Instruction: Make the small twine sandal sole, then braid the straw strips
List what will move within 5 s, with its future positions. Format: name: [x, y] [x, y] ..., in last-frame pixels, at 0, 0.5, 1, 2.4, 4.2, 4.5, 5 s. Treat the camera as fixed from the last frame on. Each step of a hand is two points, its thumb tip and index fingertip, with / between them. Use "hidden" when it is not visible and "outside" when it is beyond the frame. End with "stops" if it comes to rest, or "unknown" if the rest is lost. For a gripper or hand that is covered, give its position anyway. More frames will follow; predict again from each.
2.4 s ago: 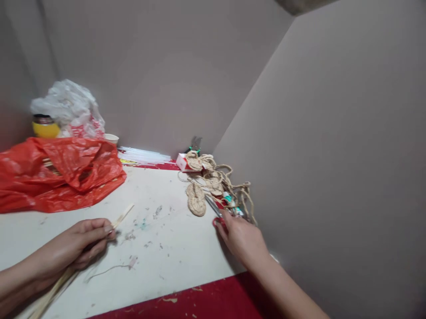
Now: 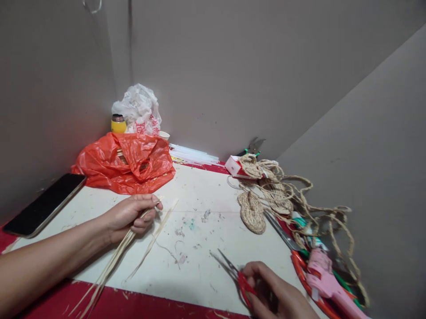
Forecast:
bundle of pale straw strips: [121, 248] [121, 244] [123, 245] [125, 240] [139, 237] [140, 231] [146, 242]
thin piece of twine thread: [166, 250] [166, 250] [166, 250] [155, 236] [189, 196] [180, 201] hidden
left hand: [159, 204]/[160, 208] [155, 198]/[158, 201] [157, 198]/[157, 203] [158, 197]/[157, 205] [189, 150]/[191, 165] [188, 152]/[189, 165] [207, 187]/[197, 195]

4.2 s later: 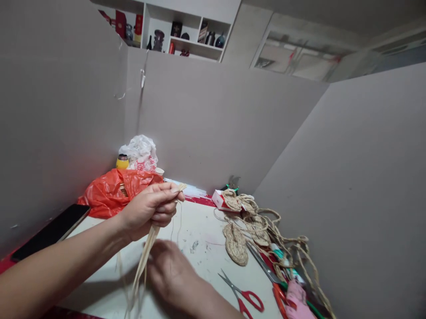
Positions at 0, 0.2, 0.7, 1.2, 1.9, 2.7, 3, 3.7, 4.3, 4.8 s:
bundle of pale straw strips: [149, 243] [149, 242] [149, 257] [145, 252] [156, 239] [160, 243] [158, 254] [150, 230] [140, 207] [150, 241]
thin piece of twine thread: [180, 222] [172, 225] hidden hidden [187, 212] [175, 230] [178, 233] [178, 223] [167, 229] [172, 230]
left hand: [179, 191]/[180, 200] [179, 192]/[179, 199] [191, 215]/[185, 221] [185, 214]/[182, 222] [178, 200]/[177, 206] [178, 202]/[176, 208] [186, 214]/[183, 221] [171, 188]/[168, 195] [153, 171]/[149, 177] [183, 203]/[178, 213]
right hand: [151, 265]/[147, 250] [188, 265]/[188, 244] [179, 233]/[175, 227] [183, 229]/[183, 237] [201, 212]/[199, 222] [181, 229]/[180, 229] [174, 235]/[177, 247] [185, 236]/[191, 250] [180, 272]/[195, 275] [179, 235]/[178, 212]

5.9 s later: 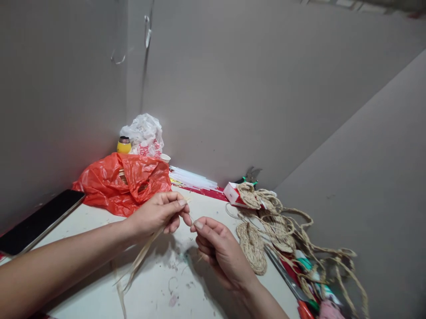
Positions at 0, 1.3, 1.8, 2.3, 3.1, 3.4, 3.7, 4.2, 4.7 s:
bundle of pale straw strips: [145, 250] [132, 276] [144, 256] [139, 239] [145, 263] [143, 265] [138, 273] [153, 261] [148, 264]
thin piece of twine thread: [189, 222] hidden [183, 225] [187, 230] [191, 228] [196, 229] [195, 229] [193, 229] [190, 228]
left hand: [189, 201]/[187, 210] [186, 223]/[184, 230] [187, 210]/[182, 218] [175, 194]/[173, 201] [190, 221]/[190, 230] [188, 225]/[190, 234] [190, 243]/[196, 252] [195, 223]/[193, 234] [195, 222]/[193, 232]

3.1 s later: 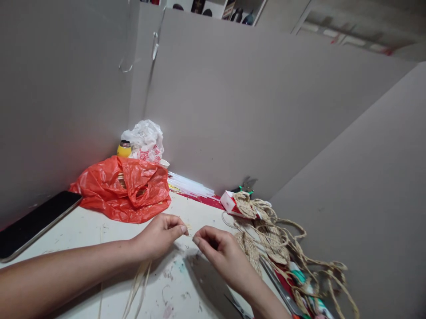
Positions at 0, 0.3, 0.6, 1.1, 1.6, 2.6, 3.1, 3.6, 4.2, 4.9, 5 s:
bundle of pale straw strips: [142, 270] [140, 272] [134, 281] [151, 269] [146, 271] [143, 274] [155, 269] [141, 272] [146, 275] [153, 279] [155, 275]
thin piece of twine thread: [189, 235] [194, 236] [193, 236] [192, 236] [189, 235] [198, 250] [183, 240] [191, 243] [192, 249] [196, 232] [193, 225]
left hand: [189, 228]/[188, 237] [186, 233]/[188, 242] [189, 251]/[194, 260] [194, 231]/[192, 242] [195, 229]/[192, 239] [196, 253]/[197, 269] [186, 223]/[185, 235] [186, 241]/[182, 254] [186, 256]/[184, 267] [196, 238]/[195, 251] [193, 226]/[192, 237]
right hand: [194, 237]/[197, 249] [198, 236]/[200, 248] [197, 242]/[197, 252] [194, 232]/[195, 245] [194, 234]/[200, 249] [199, 238]/[202, 255] [188, 246]/[194, 263] [196, 233]/[195, 246] [195, 233]/[192, 242] [191, 228]/[193, 239] [193, 227]/[194, 239]

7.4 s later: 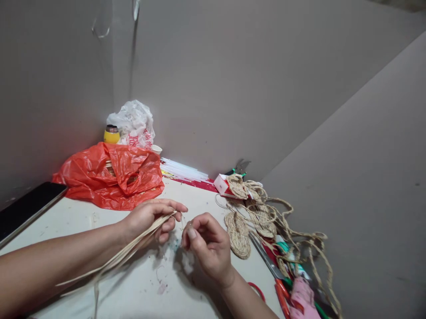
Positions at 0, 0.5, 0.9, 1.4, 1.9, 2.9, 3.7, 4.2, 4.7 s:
bundle of pale straw strips: [133, 246] [130, 260] [130, 250] [115, 267] [117, 264] [112, 264] [118, 262] [112, 265] [111, 266]
thin piece of twine thread: [182, 224] [190, 216] [187, 209] [183, 221] [184, 213] [180, 216] [180, 212] [181, 215] [177, 216]
left hand: [175, 213]/[184, 209] [187, 218]/[178, 225] [183, 207]/[176, 215] [176, 231]/[175, 229] [178, 214]/[174, 225] [181, 215]/[178, 222] [177, 215]/[179, 221] [177, 214]/[176, 221] [175, 213]/[175, 221]
right hand: [190, 229]/[192, 235] [197, 210]/[198, 216] [194, 205]/[196, 211] [191, 210]/[193, 217] [191, 209]/[191, 217] [181, 213]/[182, 211] [187, 210]/[183, 212] [184, 215]/[182, 223] [183, 222]/[178, 219]

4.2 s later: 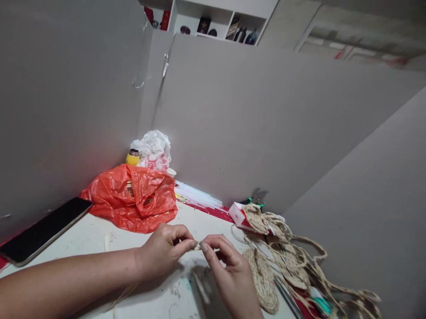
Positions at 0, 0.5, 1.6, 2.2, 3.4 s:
bundle of pale straw strips: [130, 289] [129, 290] [176, 280] [174, 298] [166, 283]
thin piece of twine thread: [199, 244] [195, 244] [194, 248] [196, 244] [208, 243]
left hand: [195, 243]/[193, 250] [192, 240]/[192, 249] [187, 233]/[183, 238] [199, 236]/[183, 244] [197, 248]/[189, 248]

